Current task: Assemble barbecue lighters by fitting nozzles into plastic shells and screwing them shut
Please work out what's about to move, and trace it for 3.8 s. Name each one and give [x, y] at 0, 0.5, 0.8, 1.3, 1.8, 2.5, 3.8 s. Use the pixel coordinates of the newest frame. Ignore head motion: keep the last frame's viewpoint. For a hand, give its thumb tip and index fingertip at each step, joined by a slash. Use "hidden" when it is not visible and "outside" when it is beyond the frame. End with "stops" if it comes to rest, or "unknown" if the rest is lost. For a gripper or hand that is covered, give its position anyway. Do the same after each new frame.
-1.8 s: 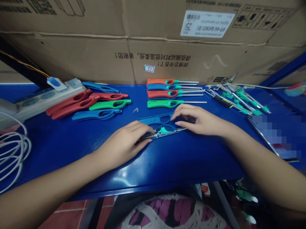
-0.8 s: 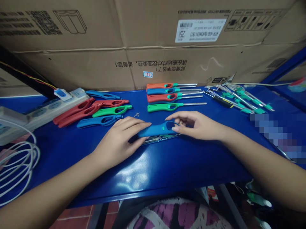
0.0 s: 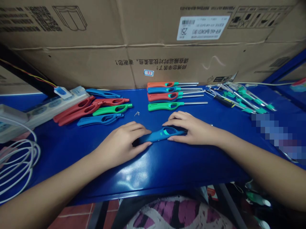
blue lighter body with metal nozzle: [161, 137] [160, 136] [159, 134] [161, 127] [161, 136] [158, 132] [155, 120]
blue shell cover half: [158, 134] [158, 134] [157, 133] [159, 126] [158, 136] [155, 132] [151, 121]
left hand: [150, 143]/[153, 134] [150, 142]/[153, 134] [150, 140]/[153, 133] [150, 134]/[151, 127] [154, 145]/[154, 132] [152, 142]/[152, 131] [145, 127]/[146, 121]
right hand: [169, 140]/[163, 127] [171, 137]/[165, 130] [171, 136]/[169, 132] [172, 128]/[175, 125] [169, 143]/[165, 131] [172, 134]/[169, 129] [187, 115]/[187, 111]

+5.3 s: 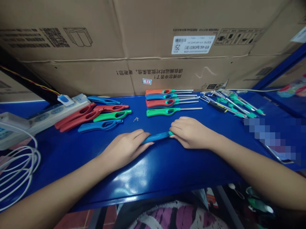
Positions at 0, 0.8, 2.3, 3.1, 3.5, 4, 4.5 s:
blue lighter body with metal nozzle: [158, 137] [161, 135] [168, 140] stops
blue shell cover half: [155, 137] [155, 135] [165, 140] stops
green nozzle collar: [171, 134] [176, 130] [183, 135] hidden hidden hidden hidden
black and yellow screwdriver: [217, 106] [213, 102] [161, 103] [169, 118] [170, 116] [161, 128] [150, 130]
left hand: [151, 145]/[150, 137] [146, 142]/[148, 132] [153, 150]/[159, 139] [152, 145]/[154, 145] [152, 145]/[154, 144] [155, 157]/[154, 158] [158, 161]/[154, 162]
right hand: [170, 136]/[174, 136] [211, 108]/[217, 102] [168, 99]/[166, 101] [173, 98]/[172, 111] [173, 99]/[172, 111] [160, 129]/[157, 121] [157, 142]/[147, 106]

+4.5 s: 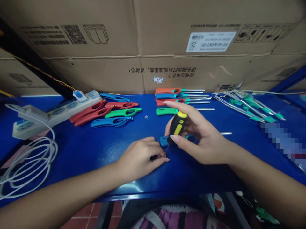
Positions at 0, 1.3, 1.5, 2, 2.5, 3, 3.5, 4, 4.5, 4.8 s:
black and yellow screwdriver: [176, 128] [182, 120] [182, 120] [177, 118] [175, 126] [179, 124] [177, 123] [176, 121] stops
left hand: [169, 160]/[165, 161] [164, 148]/[167, 136] [165, 149]/[168, 136] [166, 150]/[165, 143] stops
right hand: [172, 142]/[165, 104] [175, 129]/[183, 100] [174, 131]/[181, 102] [171, 130]/[172, 100] [171, 136]/[169, 109] [174, 131]/[170, 103] [180, 124]/[170, 102] [180, 123]/[170, 99] [180, 121]/[171, 101] [182, 120]/[173, 96]

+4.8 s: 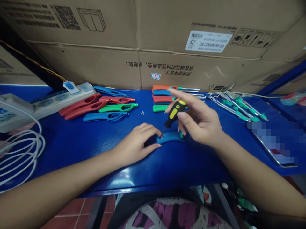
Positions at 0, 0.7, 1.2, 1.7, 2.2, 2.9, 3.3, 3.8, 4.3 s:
black and yellow screwdriver: [174, 114] [176, 119] [172, 115] [175, 119] [168, 119] [168, 122] [168, 121] [167, 125] [169, 125]
right hand: [179, 115]/[172, 90] [176, 120]/[167, 101] [178, 115]/[165, 97] [171, 120]/[163, 104] [176, 119]/[158, 103] [171, 120]/[158, 108] [166, 123]/[156, 110] [169, 127]/[154, 111] [168, 128]/[156, 115]

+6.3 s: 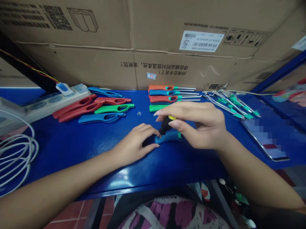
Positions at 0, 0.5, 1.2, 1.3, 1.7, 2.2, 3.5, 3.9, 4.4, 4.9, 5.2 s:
blue lighter body with metal nozzle: [172, 136] [172, 136] [171, 135] [172, 135] [171, 137] [169, 135] [167, 106] stops
blue shell cover half: [169, 135] [169, 136] [169, 135] [169, 135] [168, 137] [165, 136] [165, 105] stops
green nozzle collar: hidden hidden hidden hidden hidden [185, 131] [182, 103] stops
black and yellow screwdriver: [166, 125] [163, 121] [166, 116] [168, 119] [168, 114] [236, 81] [210, 104] [213, 102] stops
left hand: [160, 146]/[161, 139] [160, 146]/[161, 139] [161, 146]/[160, 139] [160, 146]/[160, 139] [160, 145]/[161, 138] [156, 144]/[160, 132] [161, 109]/[163, 102] [160, 108]/[162, 103] [160, 108]/[162, 101] [144, 108]/[143, 101] [123, 103]/[121, 97]
right hand: [170, 120]/[154, 114] [164, 122]/[152, 111] [166, 117]/[153, 103] [168, 117]/[154, 104] [160, 121]/[153, 104] [230, 77]/[230, 75] [210, 110]/[204, 107] [213, 107]/[206, 104] [219, 93]/[215, 94] [217, 94]/[214, 96] [213, 105]/[208, 103]

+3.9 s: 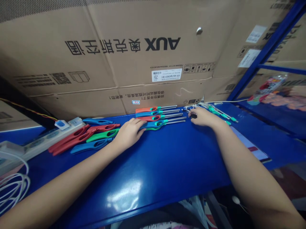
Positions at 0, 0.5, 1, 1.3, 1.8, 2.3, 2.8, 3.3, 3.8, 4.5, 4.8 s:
red shell half: [72, 143] [72, 143] [72, 143] [72, 141] [73, 138] [73, 135] [76, 135] [79, 135] [88, 123] [145, 152] [148, 148]
red shell half: hidden hidden hidden hidden hidden [77, 132] [79, 132] [82, 132] [92, 119] [146, 146] [149, 139]
left hand: [145, 129]/[147, 124] [144, 129]/[146, 122] [127, 132]/[128, 125] [110, 130]/[110, 124] [102, 141]/[99, 135] [78, 140]/[78, 134] unknown
right hand: [194, 120]/[188, 118] [194, 108]/[192, 109] [193, 109]/[192, 110] [193, 118]/[190, 116] [186, 109]/[183, 109] [177, 113]/[175, 112] [177, 113]/[175, 113] [168, 122]/[166, 123] [168, 125]/[164, 124] [161, 151]/[163, 149] [163, 135]/[165, 136]

